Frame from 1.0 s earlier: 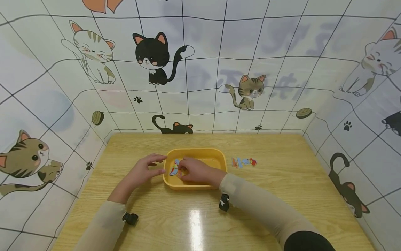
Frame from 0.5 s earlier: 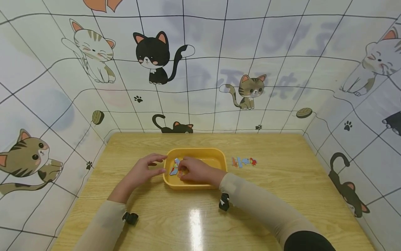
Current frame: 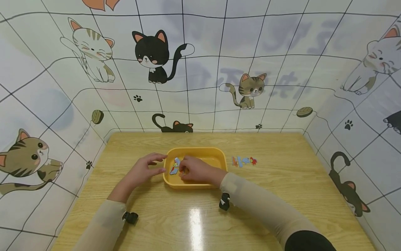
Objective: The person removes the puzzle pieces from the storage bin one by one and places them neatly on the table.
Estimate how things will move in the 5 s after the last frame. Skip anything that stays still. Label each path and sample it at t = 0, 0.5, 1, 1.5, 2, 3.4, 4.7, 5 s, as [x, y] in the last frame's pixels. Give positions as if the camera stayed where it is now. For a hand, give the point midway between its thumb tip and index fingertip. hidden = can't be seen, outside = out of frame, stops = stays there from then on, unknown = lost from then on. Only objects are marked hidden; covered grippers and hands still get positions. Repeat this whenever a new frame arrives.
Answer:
orange-brown puzzle piece: [181, 172] [182, 172] [191, 166] [208, 158] [227, 156] [260, 159] stops
right hand: [183, 175] [183, 174] [193, 166] [210, 159] [228, 155] [262, 156] [262, 161] [258, 158]

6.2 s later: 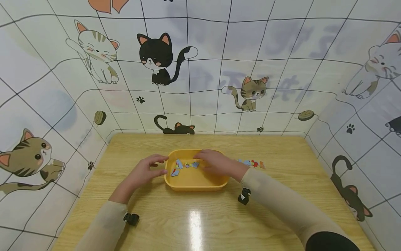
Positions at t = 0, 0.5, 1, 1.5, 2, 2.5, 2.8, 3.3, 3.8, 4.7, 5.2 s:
long blue and yellow puzzle piece: [192, 165] [193, 166] [194, 167] [193, 168] [193, 169] [195, 171] [201, 166] [215, 161] [234, 161] [263, 162] [270, 164]
right hand: [201, 164] [196, 167] [194, 167] [195, 168] [195, 170] [197, 172] [203, 167] [217, 160] [235, 160] [265, 160] [271, 163]

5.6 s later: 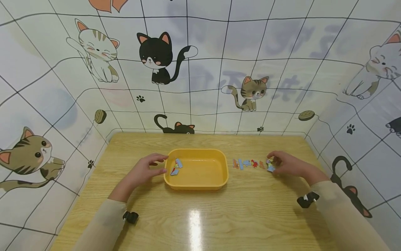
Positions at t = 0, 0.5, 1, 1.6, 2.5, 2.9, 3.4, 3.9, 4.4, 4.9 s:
blue puzzle piece with red edge: [174, 172] [174, 172] [174, 172] [174, 172] [174, 172] [174, 172] [175, 173] [175, 173] [179, 171] [195, 165]
right hand: [272, 166] [271, 166] [269, 164] [229, 155] [176, 172] [176, 174] [176, 173] [178, 174] [182, 172] [200, 166]

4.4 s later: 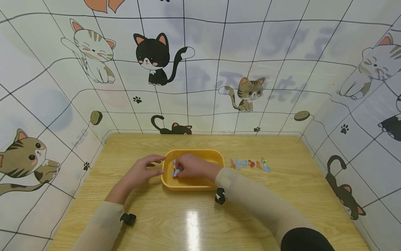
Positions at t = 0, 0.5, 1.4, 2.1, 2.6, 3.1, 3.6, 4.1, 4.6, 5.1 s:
blue puzzle piece with red edge: [176, 172] [193, 165] [230, 157] [257, 158] [272, 162] stops
right hand: [180, 173] [197, 166] [233, 158] [260, 159] [275, 162] [277, 165] [276, 165] [269, 159] [232, 151] [193, 163]

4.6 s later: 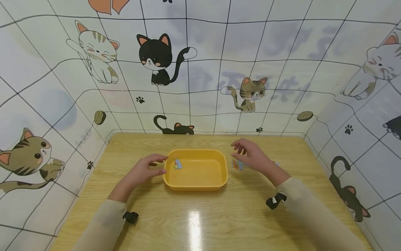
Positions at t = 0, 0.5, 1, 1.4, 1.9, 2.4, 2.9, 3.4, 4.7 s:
blue puzzle piece with yellow spot: [178, 165] [178, 165] [178, 165] [178, 165] [178, 166] [178, 167] [181, 167] [194, 162] [249, 158]
right hand: [234, 151] [195, 163] [180, 166] [180, 167] [181, 166] [182, 167] [183, 169] [197, 163] [253, 159]

